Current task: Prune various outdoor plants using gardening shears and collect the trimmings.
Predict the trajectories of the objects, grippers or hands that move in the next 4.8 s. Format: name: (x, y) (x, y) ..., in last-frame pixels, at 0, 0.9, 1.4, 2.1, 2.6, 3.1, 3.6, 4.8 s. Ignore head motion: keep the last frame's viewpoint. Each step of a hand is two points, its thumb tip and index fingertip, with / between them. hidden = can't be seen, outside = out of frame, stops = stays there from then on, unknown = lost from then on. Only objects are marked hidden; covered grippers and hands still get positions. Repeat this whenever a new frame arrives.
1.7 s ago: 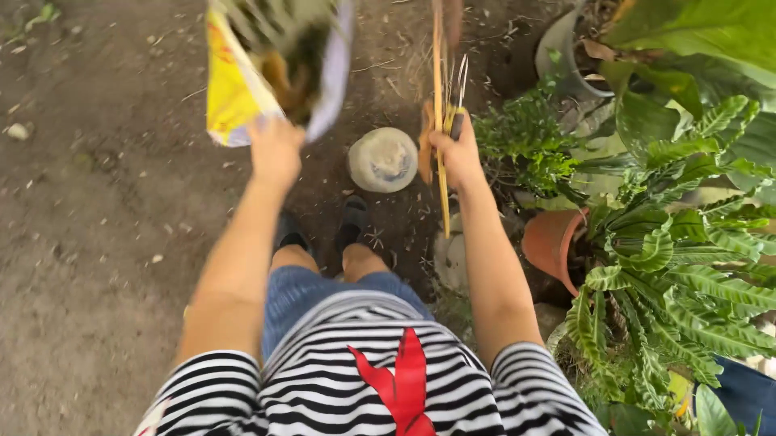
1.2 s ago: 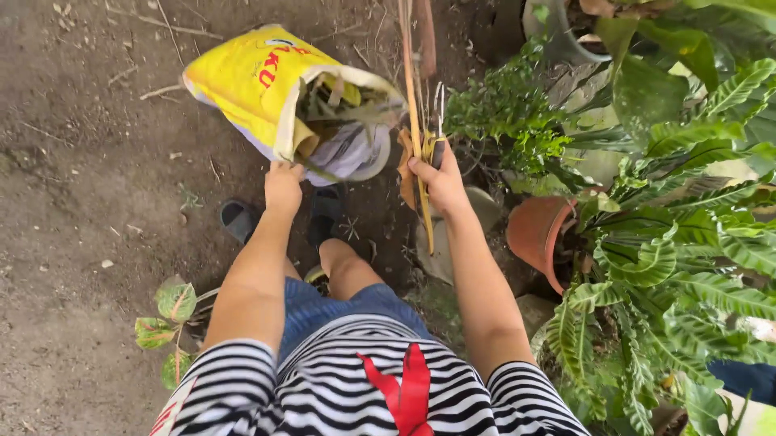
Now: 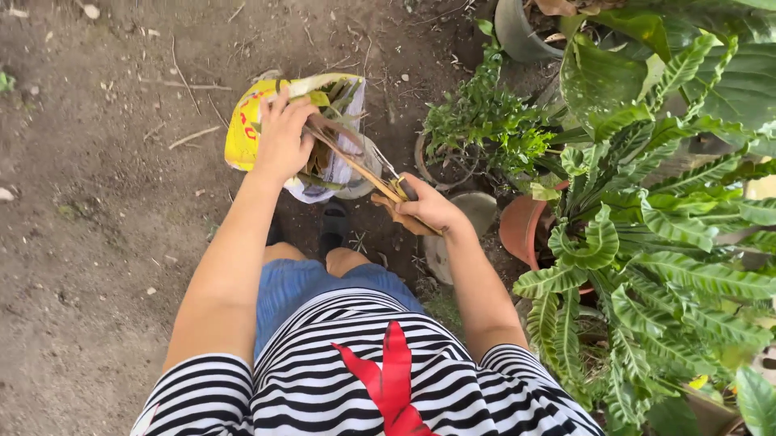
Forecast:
yellow and white sack: (291, 136) (291, 136) (291, 136) (286, 99) (290, 103) (320, 133) (374, 194) hidden
yellow-handled pruning shears: (396, 179) (364, 134) (331, 186) (347, 154) (360, 126) (394, 197) (480, 302) (450, 423)
long yellow stalk with dried brown leaves: (370, 176) (322, 127) (317, 198) (287, 143) (302, 139) (324, 172) (376, 211) hidden
left hand: (301, 143)/(311, 110) (326, 116)/(333, 93) (319, 164)/(306, 153) (258, 154)/(260, 154) (295, 151)/(299, 134) (322, 174)/(329, 139) (474, 307)/(492, 292) (474, 351)/(475, 346)
right hand: (397, 211)/(391, 193) (342, 163)/(348, 141) (316, 196)/(318, 190) (294, 132)/(304, 130) (331, 134)/(353, 123) (386, 203)/(384, 184) (478, 305)/(467, 285) (453, 422)/(454, 406)

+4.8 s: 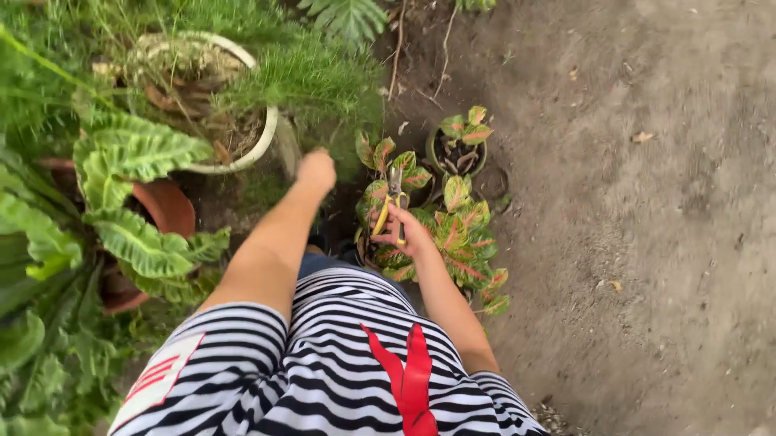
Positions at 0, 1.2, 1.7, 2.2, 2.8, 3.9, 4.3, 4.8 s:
yellow-handled pruning shears: (394, 200) (448, 200) (430, 193) (420, 185) (380, 160) (400, 179) (396, 179) (400, 190)
left hand: (322, 172)/(320, 166) (355, 184)/(352, 179) (311, 143)/(296, 110) (257, 81)/(252, 64) (271, 105)/(274, 93) (239, 58)/(227, 51) (247, 62)/(241, 57) (302, 102)/(266, 92)
right hand: (389, 207)/(378, 199) (448, 212)/(427, 198) (429, 201)/(414, 188) (417, 191)/(404, 178) (375, 168)/(359, 159) (397, 184)/(383, 176) (393, 184)/(380, 177) (397, 193)/(385, 184)

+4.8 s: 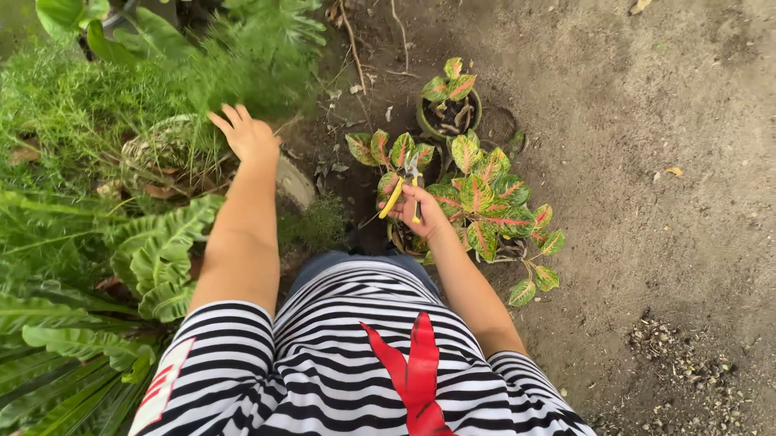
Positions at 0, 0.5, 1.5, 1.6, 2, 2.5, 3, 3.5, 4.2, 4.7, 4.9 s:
yellow-handled pruning shears: (407, 179) (413, 176) (420, 199) (417, 203) (401, 270) (358, 343) (381, 428) outside (379, 374) (338, 367) (329, 330)
wispy dried fern stems: (289, 124) (321, 134) (227, 250) (286, 270) (410, 308) (337, 431) outside outside outside hidden hidden
left hand: (286, 139)/(251, 145) (257, 143)/(241, 142) (201, 220)/(212, 213) (219, 223)/(231, 215) (343, 259)/(351, 257) (338, 358)/(346, 357) outside outside (397, 422)/(392, 422) (353, 404)/(348, 415) (340, 365)/(313, 370)
right hand: (405, 184)/(391, 180) (412, 182)/(396, 180) (423, 217)/(404, 209) (423, 225)/(402, 215) (427, 299)/(380, 284) (377, 352)/(351, 353) (395, 431)/(383, 429) outside (391, 384)/(382, 376) (352, 374)/(343, 368) (342, 341)/(333, 336)

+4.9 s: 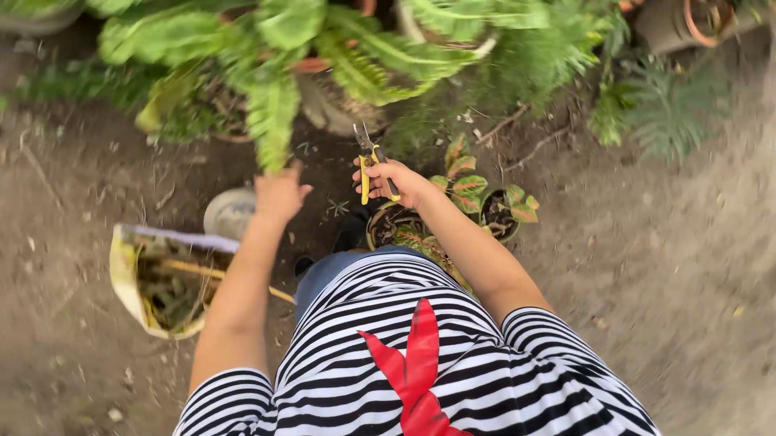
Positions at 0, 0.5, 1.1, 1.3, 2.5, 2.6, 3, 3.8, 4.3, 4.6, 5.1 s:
yellow-handled pruning shears: (370, 155) (492, 161) (540, 146) (556, 126) (475, 96) (475, 96) (475, 88) (477, 85) (494, 83) (507, 33) outside
bunch of dry and green fern stems: hidden hidden hidden hidden hidden hidden hidden (516, 6) outside outside outside
left hand: (307, 188)/(291, 161) (500, 90)/(515, 84) (488, 46)/(512, 16) (485, 58)/(490, 60) (485, 6)/(483, 4) (485, 3)/(485, 0) outside outside outside outside outside
right hand: (370, 171)/(356, 164) (489, 165)/(478, 153) (539, 148)/(532, 136) (541, 132)/(537, 119) (462, 101)/(463, 93) (464, 100)/(467, 93) (462, 93)/(466, 86) (463, 92)/(467, 85) (475, 90)/(485, 81) (492, 57)/(514, 40) (495, 28)/(520, 10)

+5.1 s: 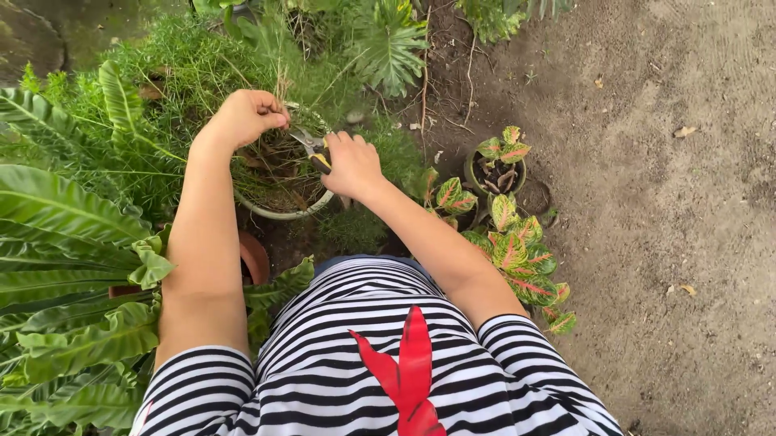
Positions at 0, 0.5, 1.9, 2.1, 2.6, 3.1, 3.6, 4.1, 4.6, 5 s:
yellow-handled pruning shears: (314, 149) (363, 158) (326, 151) (331, 159) (337, 173) (335, 168) (334, 169) (341, 166) (404, 106) (416, 107)
bunch of dry and green fern stems: (283, 82) (271, 39) (366, 86) (362, 82) (351, 106) (326, 95) (325, 78) (347, 58) (355, 62) (395, 84)
left hand: (282, 119)/(284, 118) (253, 70)/(265, 75) (321, 99)/(332, 99) (319, 102)/(329, 100) (331, 136)/(328, 134) (300, 105)/(295, 105) (297, 99)/(289, 98) (332, 71)/(325, 73) (326, 79)/(315, 81) (345, 104)/(338, 102)
right hand: (329, 179)/(329, 144) (367, 178)/(376, 158) (360, 165)/(341, 144) (356, 170)/(339, 148) (355, 182)/(340, 157) (357, 184)/(343, 157) (356, 185)/(343, 158) (361, 186)/(351, 159) (401, 118)/(392, 102) (418, 112)/(401, 100)

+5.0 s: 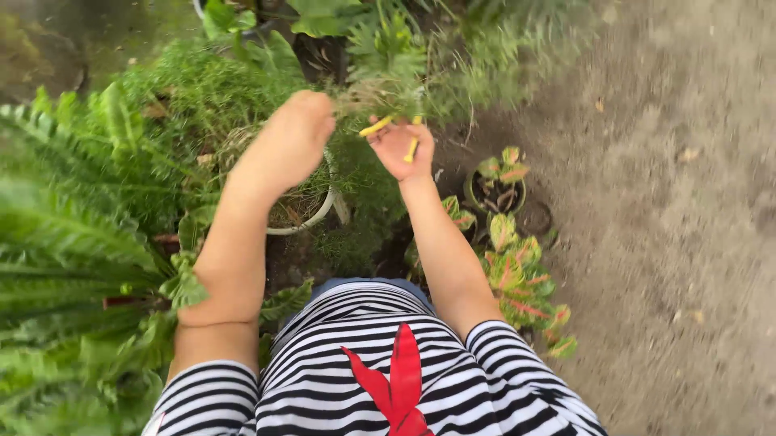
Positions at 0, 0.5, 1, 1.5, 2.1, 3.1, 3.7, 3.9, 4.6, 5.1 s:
yellow-handled pruning shears: (405, 121) (532, 149) (594, 232) (420, 280) outside outside (381, 394) (379, 386) (400, 398) (463, 332)
bunch of dry and green fern stems: (376, 97) (514, 174) (468, 272) (360, 326) outside outside outside outside hidden hidden
left hand: (327, 115)/(320, 114) (431, 235)/(436, 226) (423, 312)/(418, 312) (341, 375)/(337, 375) outside outside outside outside outside (422, 367)/(410, 346)
right hand: (407, 126)/(391, 114) (535, 168)/(519, 131) (595, 262)/(571, 209) (428, 290)/(399, 277) outside outside (386, 403)/(377, 395) (387, 397)/(377, 390) (406, 413)/(392, 401) (463, 341)/(449, 332)

